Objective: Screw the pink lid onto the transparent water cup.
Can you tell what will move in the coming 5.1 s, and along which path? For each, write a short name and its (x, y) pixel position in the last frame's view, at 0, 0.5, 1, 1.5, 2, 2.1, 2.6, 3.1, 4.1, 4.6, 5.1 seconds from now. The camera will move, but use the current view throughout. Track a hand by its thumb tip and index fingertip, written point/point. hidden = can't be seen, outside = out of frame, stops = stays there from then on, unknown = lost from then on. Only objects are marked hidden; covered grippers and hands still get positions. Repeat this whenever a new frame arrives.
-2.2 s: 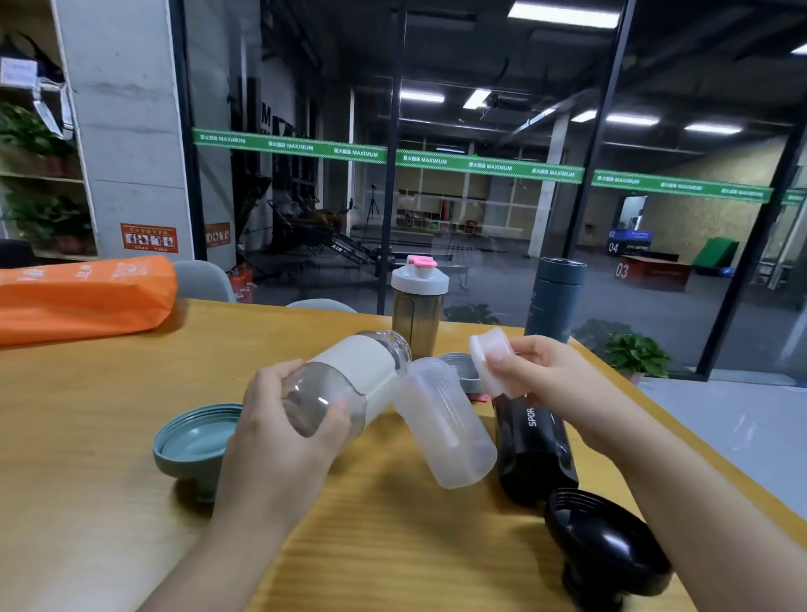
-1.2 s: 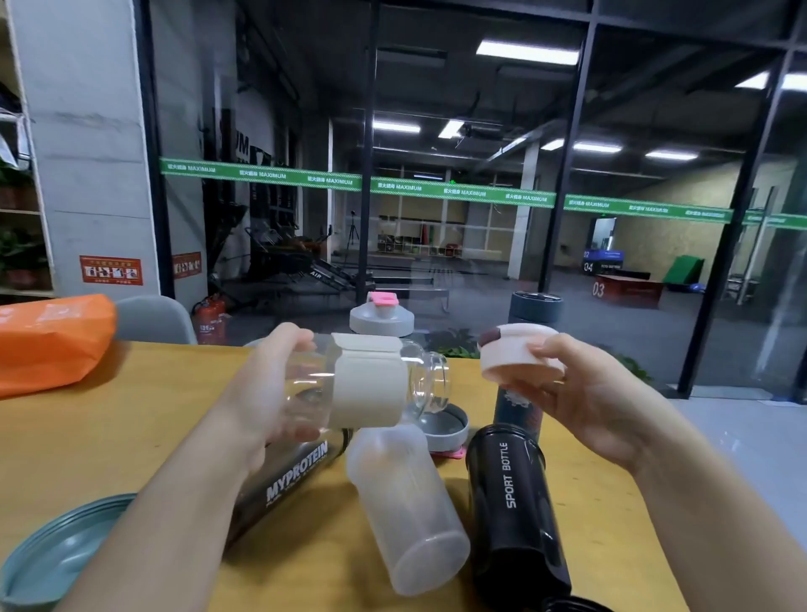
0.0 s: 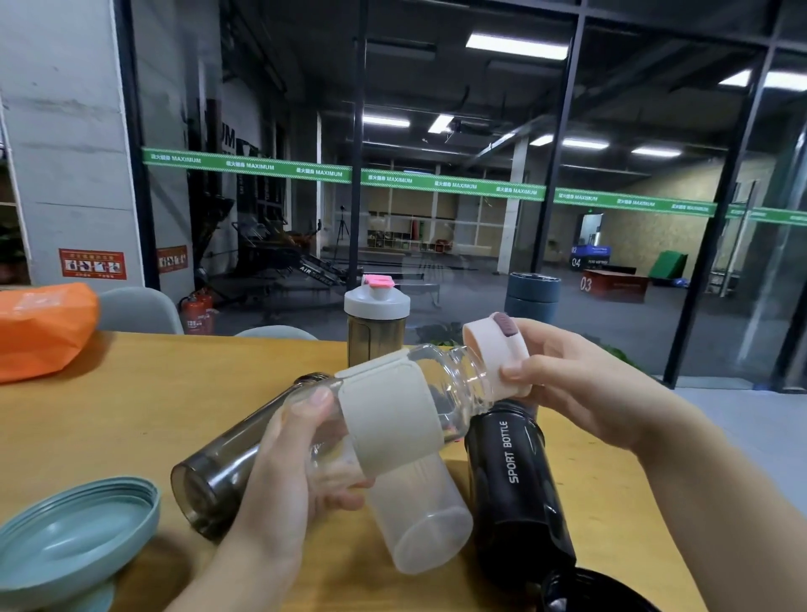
pink screw lid: (497, 356) (487, 373) (480, 382) (485, 389) (476, 381) (476, 383) (483, 396) (474, 385) (471, 385) (482, 396) (470, 386)
left hand: (329, 396)/(361, 386) (313, 390)/(354, 386) (314, 388)/(354, 396) (322, 390)/(366, 400) (317, 391)/(358, 401) (316, 391)/(358, 402) (320, 393)/(361, 398) (318, 387)/(354, 394) (311, 391)/(350, 394) (319, 395)/(365, 405) (308, 395)/(352, 394)
right hand: (503, 377)/(468, 339) (504, 420)/(463, 335) (504, 429)/(456, 329) (481, 356)/(461, 374) (498, 420)/(462, 321) (496, 426)/(459, 337) (483, 347)/(470, 406) (496, 436)/(457, 335) (493, 440)/(452, 336) (479, 353)/(471, 417) (489, 436)/(452, 341)

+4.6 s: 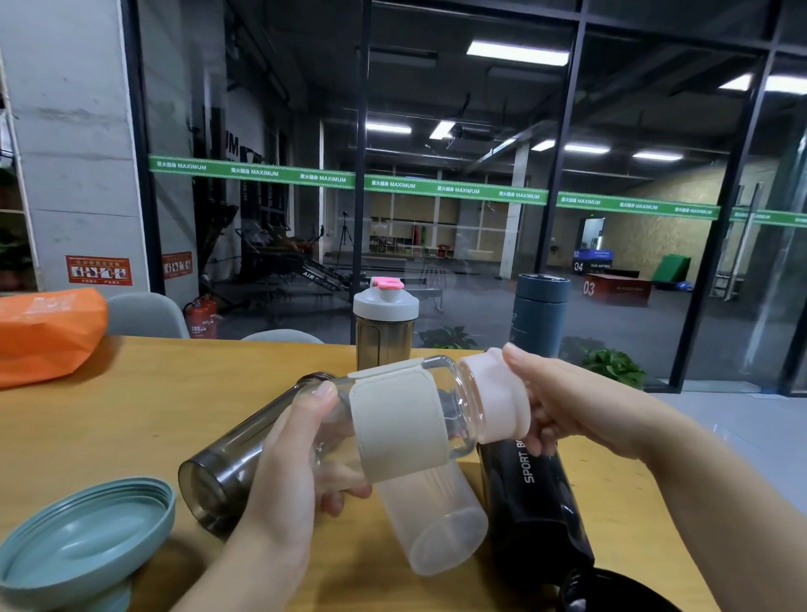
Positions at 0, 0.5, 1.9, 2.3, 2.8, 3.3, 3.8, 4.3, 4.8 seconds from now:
pink screw lid: (497, 395) (486, 385) (490, 400) (477, 382) (484, 395) (479, 389) (491, 396) (478, 387) (497, 380)
left hand: (336, 393)/(380, 404) (325, 394)/(366, 394) (331, 395)/(367, 401) (319, 384)/(362, 395) (325, 393)/(363, 397) (320, 394)/(359, 395) (327, 394)/(366, 396) (319, 390)/(364, 398) (341, 395)/(387, 390)
right hand: (495, 351)/(486, 416) (506, 434)/(467, 340) (491, 351)/(479, 422) (500, 424)/(461, 328) (491, 349)/(455, 375) (496, 419)/(459, 340) (491, 347)/(484, 423) (489, 408)/(455, 337) (498, 352)/(466, 354)

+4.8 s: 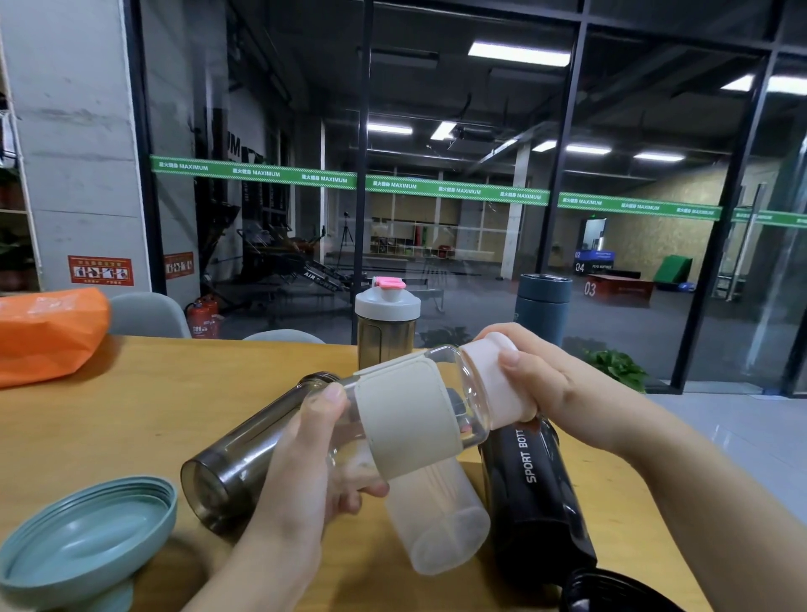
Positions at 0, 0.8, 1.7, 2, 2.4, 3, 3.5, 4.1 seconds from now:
clear glass bottle with beige sleeve: (403, 418) (457, 394) (639, 359) (643, 392) (615, 416) (604, 430) (603, 428) (614, 437)
pink screw lid: (499, 380) (519, 310) (670, 273) (654, 316) (626, 347) (617, 362) (615, 356) hidden
frosted translucent shaker cup: (438, 516) (438, 516) (430, 490) (414, 487) (419, 489) (415, 481) (417, 475) (421, 445)
left hand: (344, 394)/(389, 389) (502, 506)/(393, 383) (479, 531)/(474, 482) (478, 540)/(439, 491) (485, 559)/(470, 485) (478, 565)/(469, 507) (469, 564)/(470, 521) (469, 540)/(471, 489)
right hand: (500, 352)/(468, 353) (481, 322)/(449, 343) (606, 305)/(630, 278) (603, 350)/(617, 307) (580, 378)/(595, 337) (571, 396)/(581, 347) (584, 354)/(645, 335) (528, 334)/(568, 302)

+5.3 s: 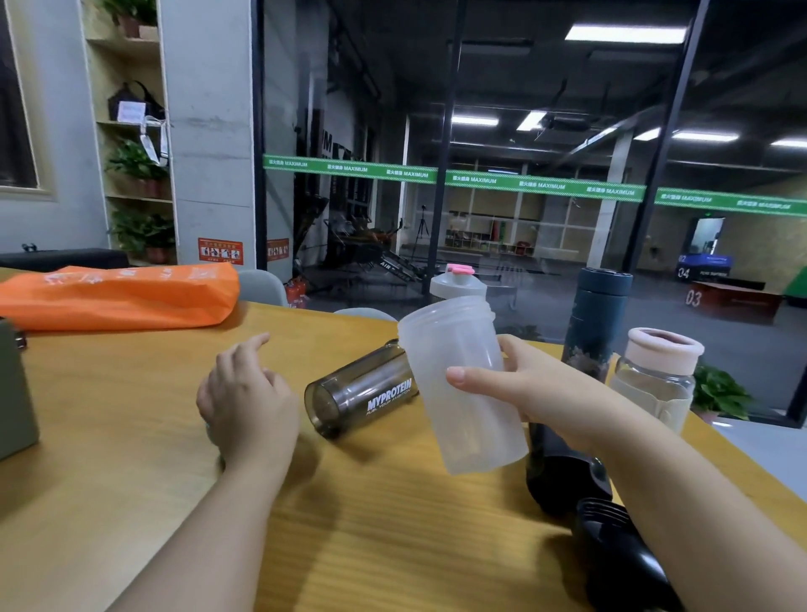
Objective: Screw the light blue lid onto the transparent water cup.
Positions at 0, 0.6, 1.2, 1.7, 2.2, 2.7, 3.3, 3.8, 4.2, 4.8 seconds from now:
frosted translucent shaker cup: (462, 385) (452, 400) (451, 412) (446, 412) (442, 405) (451, 418) (447, 425) (446, 414) (445, 396) (465, 391)
light blue shaker lid: (214, 442) (270, 418) (302, 355) (345, 342) (392, 359) (401, 372) (404, 378) (390, 368) (366, 357) (381, 367)
left hand: (263, 378)/(263, 340) (224, 415)/(208, 382) (263, 353)/(271, 333) (309, 329)/(311, 307) (384, 355)/(392, 328) (438, 391)/(403, 333) (424, 404)/(410, 339) (426, 394)/(387, 322) (376, 369)/(357, 312) (396, 372)/(383, 327)
right hand: (444, 375)/(447, 348) (429, 392)/(436, 359) (431, 410)/(439, 379) (419, 433)/(446, 354) (418, 456)/(446, 355) (418, 479)/(449, 360) (413, 473)/(446, 365) (418, 445)/(465, 364) (481, 377)/(464, 404) (472, 442)/(502, 365)

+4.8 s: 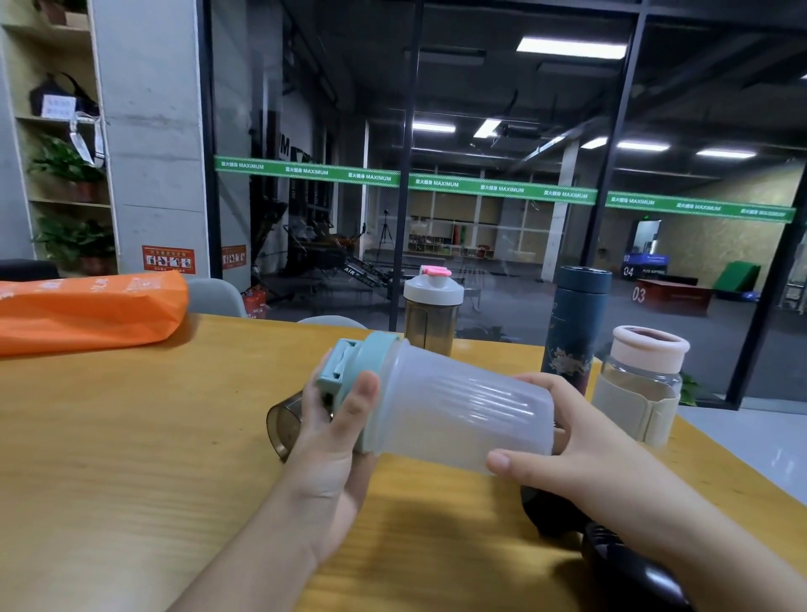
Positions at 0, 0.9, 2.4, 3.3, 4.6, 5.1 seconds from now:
light blue shaker lid: (362, 386) (364, 380) (367, 394) (353, 385) stops
left hand: (385, 395)/(359, 338) (399, 413)/(373, 336) (403, 384)/(377, 355) (375, 385)/(354, 342) (357, 368)/(358, 350) (356, 368)/(361, 350)
right hand: (477, 471)/(500, 375) (515, 468)/(506, 385) (487, 487)/(519, 384) (508, 486)/(511, 370) (501, 471)/(515, 345) (513, 456)/(501, 363)

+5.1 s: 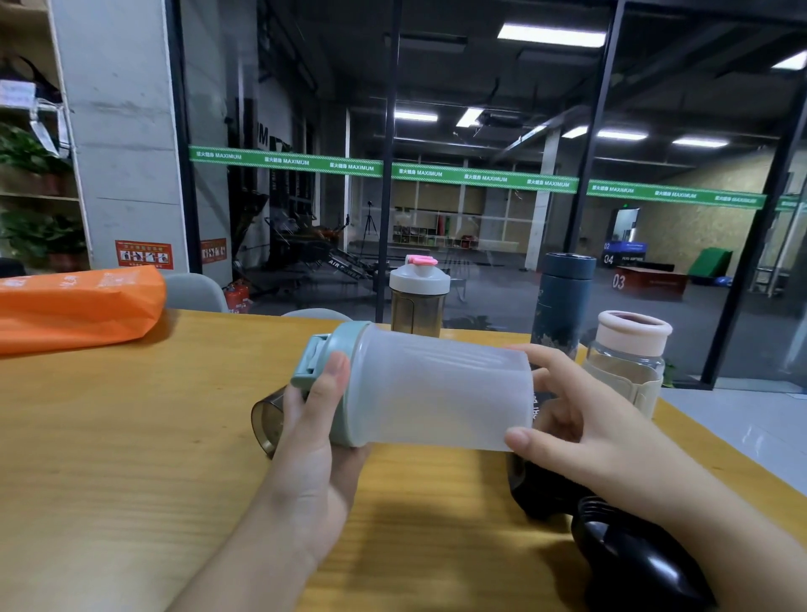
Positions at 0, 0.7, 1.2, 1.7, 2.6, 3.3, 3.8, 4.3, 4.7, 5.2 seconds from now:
frosted translucent shaker cup: (444, 391) (445, 395) (443, 395) (462, 412) (443, 400) (455, 392) (479, 386) (510, 395) (577, 361) (670, 396)
light blue shaker lid: (334, 379) (338, 381) (337, 383) (355, 387) (340, 387) (343, 375) (377, 370) (427, 364) (516, 314) (678, 318)
left hand: (342, 360)/(347, 341) (348, 366)/(352, 345) (345, 367)/(347, 346) (363, 375)/(365, 353) (347, 364)/(353, 352) (365, 366)/(354, 340) (413, 422)/(379, 337) (470, 456)/(430, 347) (433, 397)/(412, 359) (445, 465)/(438, 422)
right hand: (504, 444)/(490, 351) (505, 434)/(499, 336) (488, 468)/(489, 354) (555, 405)/(553, 443) (487, 488)/(489, 362) (495, 473)/(497, 355) (500, 452)/(494, 335) (495, 462)/(508, 329) (536, 404)/(579, 313) (626, 405)/(689, 361)

